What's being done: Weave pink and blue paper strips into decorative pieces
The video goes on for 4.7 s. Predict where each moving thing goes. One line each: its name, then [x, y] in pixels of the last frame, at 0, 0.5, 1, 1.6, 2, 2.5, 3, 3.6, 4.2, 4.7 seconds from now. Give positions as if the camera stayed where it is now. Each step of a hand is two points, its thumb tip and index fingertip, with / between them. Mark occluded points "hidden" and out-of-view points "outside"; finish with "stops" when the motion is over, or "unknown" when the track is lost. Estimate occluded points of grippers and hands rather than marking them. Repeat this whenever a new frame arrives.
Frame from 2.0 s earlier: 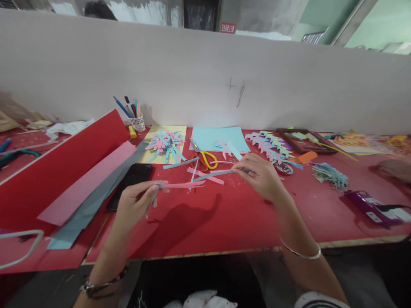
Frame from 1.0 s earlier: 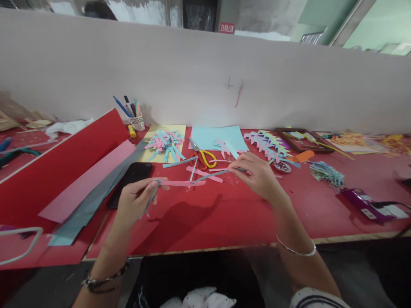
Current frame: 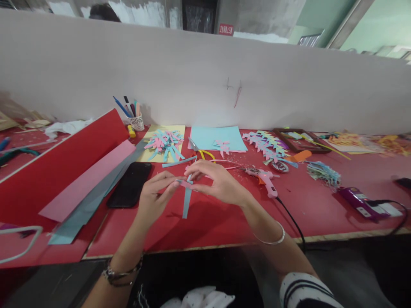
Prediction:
pink paper strip with blue strips woven on: [185, 183] [187, 180] [187, 179] [189, 182] [189, 182] [191, 186] [191, 191] [191, 197] [194, 201] [188, 199]
folded blue paper strip: [187, 199] [185, 200] [182, 196] [185, 198] [179, 206] [179, 218] [185, 219] [184, 228] [182, 230] [173, 227]
folded pink paper strip: [226, 162] [226, 162] [226, 162] [226, 162] [226, 162] [226, 162] [226, 162] [226, 162] [220, 157] [214, 124]
left hand: [178, 182]/[187, 183] [180, 181]/[190, 183] [181, 180]/[185, 194] [181, 181]/[185, 195] [181, 181]/[184, 191] [189, 191]/[186, 201] [188, 192]/[191, 194] [188, 197]/[188, 201] [184, 200]/[182, 206] [172, 198]/[170, 204]
right hand: [189, 187]/[185, 178] [193, 179]/[191, 183] [191, 179]/[188, 184] [192, 180]/[190, 187] [188, 186]/[189, 189] [192, 186]/[194, 195] [192, 195]/[194, 203] [191, 199]/[191, 205] [227, 156]/[222, 157] [222, 136]/[210, 135]

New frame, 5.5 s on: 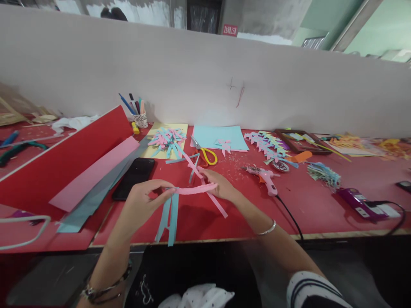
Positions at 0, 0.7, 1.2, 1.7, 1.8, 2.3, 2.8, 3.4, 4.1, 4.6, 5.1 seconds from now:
pink paper strip with blue strips woven on: [187, 191] [185, 189] [185, 189] [187, 187] [186, 185] [184, 181] [177, 179] [178, 182] stops
folded blue paper strip: [174, 218] [172, 218] [173, 218] [177, 215] [176, 213] [174, 209] [168, 206] stops
folded blue paper strip: [184, 159] [184, 159] [192, 158] [199, 151] [205, 151] [230, 111] hidden hidden hidden hidden hidden
folded pink paper strip: [205, 182] [216, 181] stops
left hand: [176, 189]/[173, 194] [171, 189]/[169, 193] [171, 188]/[171, 192] [174, 187]/[174, 191] [174, 186]/[174, 190] [172, 183]/[172, 185] [164, 182]/[164, 184] [166, 185]/[165, 187] [166, 185]/[166, 186] stops
right hand: [201, 186]/[196, 173] [206, 159]/[199, 154] [197, 155]/[195, 155] [203, 150]/[201, 150] [208, 143]/[207, 143] [231, 119]/[229, 121] [233, 158]/[228, 161] [237, 157]/[230, 161] [240, 158]/[233, 162] [239, 163]/[233, 166] [240, 163]/[232, 167]

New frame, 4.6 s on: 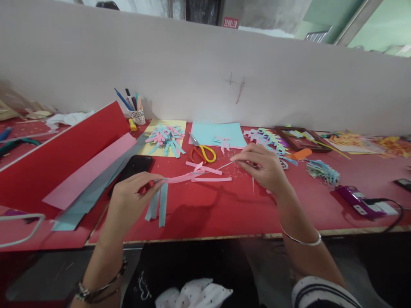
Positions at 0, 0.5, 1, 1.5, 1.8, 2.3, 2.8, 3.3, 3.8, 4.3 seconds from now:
pink paper strip with blue strips woven on: [177, 179] [177, 179] [178, 178] [179, 177] [184, 179] [186, 178] [189, 176] [189, 167] stops
folded blue paper strip: [163, 204] [165, 205] [165, 203] [161, 198] [161, 204] [163, 203] [178, 198] [184, 192] [186, 192] [187, 194]
folded blue paper strip: [222, 167] [223, 168] [222, 174] [218, 174] [221, 168] [216, 168] [207, 173] [201, 189] [192, 188] [193, 190]
left hand: [163, 182]/[162, 184] [163, 181]/[163, 182] [163, 180]/[163, 181] [165, 180]/[166, 182] [172, 182]/[173, 184] [174, 181]/[174, 184] [184, 176]/[183, 178] [183, 170]/[184, 170] [182, 168]/[184, 168] [185, 169]/[186, 170]
right hand: [238, 160]/[231, 164] [238, 160]/[230, 165] [236, 166]/[230, 170] [237, 161]/[230, 166] [234, 157]/[228, 162] [230, 160]/[227, 164] [199, 173]/[195, 170] [196, 167]/[192, 169] [193, 170]/[185, 164] [193, 168]/[185, 165]

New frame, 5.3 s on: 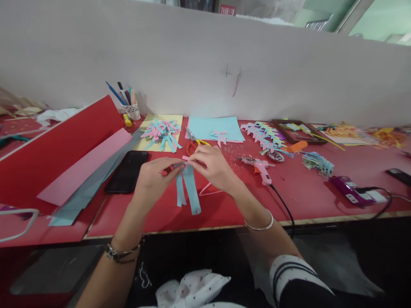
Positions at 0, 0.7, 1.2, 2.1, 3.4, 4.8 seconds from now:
pink paper strip with blue strips woven on: [186, 161] [189, 164] [171, 163] [176, 173] [187, 179] [189, 179]
folded blue paper strip: [189, 188] [196, 184] [184, 188] [191, 188] [199, 188] [199, 187]
folded blue paper strip: [194, 188] [200, 184] [187, 183] [193, 184] [199, 183] [200, 182]
folded pink paper strip: [207, 189] [207, 189] [207, 189] [176, 158] stops
left hand: [184, 166]/[184, 165] [184, 168]/[180, 174] [164, 175]/[159, 183] [175, 181]/[173, 187] [186, 197]/[187, 185] [187, 195]/[187, 196]
right hand: [187, 161]/[188, 166] [198, 161]/[195, 160] [213, 188]/[211, 190] [186, 170]/[183, 165] [197, 197]/[193, 187] [195, 189]/[191, 183]

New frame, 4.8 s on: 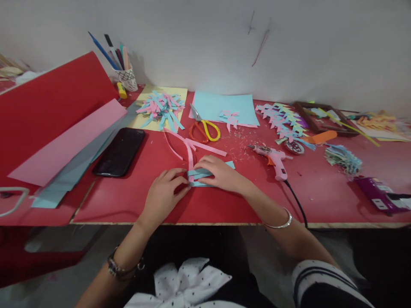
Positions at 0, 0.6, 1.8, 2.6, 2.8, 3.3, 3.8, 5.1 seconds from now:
right hand: [197, 178]/[192, 171] [200, 179]/[197, 175] [205, 177]/[201, 177] [200, 172]/[195, 174] [200, 172]/[195, 175] [199, 173]/[193, 176] [201, 173]/[198, 169] [199, 171]/[202, 174]

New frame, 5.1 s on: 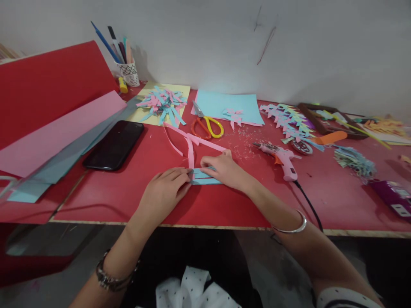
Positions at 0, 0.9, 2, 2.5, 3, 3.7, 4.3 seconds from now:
folded blue paper strip: [204, 176] [204, 177] [214, 176] [215, 173] [211, 175] [215, 174] [213, 171]
folded blue paper strip: [203, 171] [203, 172] [214, 171] [214, 168] [209, 171] [213, 170] [213, 163]
left hand: [187, 182]/[190, 183] [183, 182]/[188, 183] [189, 172]/[187, 179] stops
right hand: [200, 168]/[203, 172] [214, 178]/[205, 178] [226, 171]/[219, 163] [232, 177]/[224, 171] [216, 180]/[211, 172] [224, 181]/[224, 171] [218, 165]/[208, 164]

